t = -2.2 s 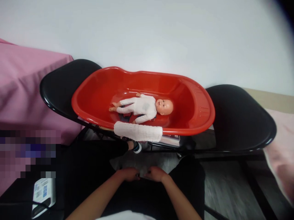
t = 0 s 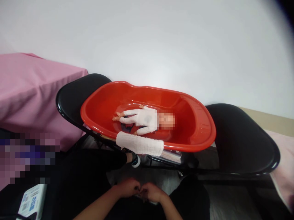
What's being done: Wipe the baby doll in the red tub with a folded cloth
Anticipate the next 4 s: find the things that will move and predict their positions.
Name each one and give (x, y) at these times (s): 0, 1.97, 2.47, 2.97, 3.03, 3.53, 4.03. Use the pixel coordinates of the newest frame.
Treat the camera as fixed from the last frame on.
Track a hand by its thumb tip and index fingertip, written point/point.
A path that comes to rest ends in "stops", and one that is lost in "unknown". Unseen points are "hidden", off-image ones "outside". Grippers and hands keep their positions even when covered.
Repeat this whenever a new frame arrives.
left hand: (139, 194)/(141, 193) (135, 199)/(136, 195) (134, 199)/(136, 195) (134, 199)/(136, 194) (134, 198)/(137, 194) (139, 179)/(141, 174) unknown
right hand: (143, 197)/(139, 199) (145, 204)/(142, 202) (149, 198)/(144, 197) (150, 200)/(145, 199) stops

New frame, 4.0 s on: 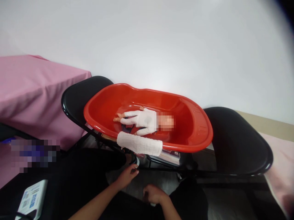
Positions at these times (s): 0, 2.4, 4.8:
white patterned cloth: (140, 144) (124, 187) (127, 181)
right hand: (147, 201)/(143, 200) (152, 180)/(146, 181) (156, 169)/(156, 169)

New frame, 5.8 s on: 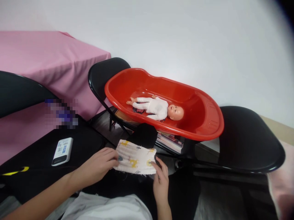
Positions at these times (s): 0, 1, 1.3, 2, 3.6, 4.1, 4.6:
left hand: (113, 162)/(118, 168) (134, 155)/(138, 142) (132, 151)/(133, 137) (130, 144)/(131, 135) (126, 139)/(126, 141) (131, 145)/(128, 147) (129, 137)/(127, 143)
right hand: (157, 171)/(151, 164) (134, 158)/(139, 145) (137, 158)/(146, 146) (150, 153)/(148, 149) (160, 153)/(157, 146) (131, 153)/(130, 149) (151, 149)/(150, 150)

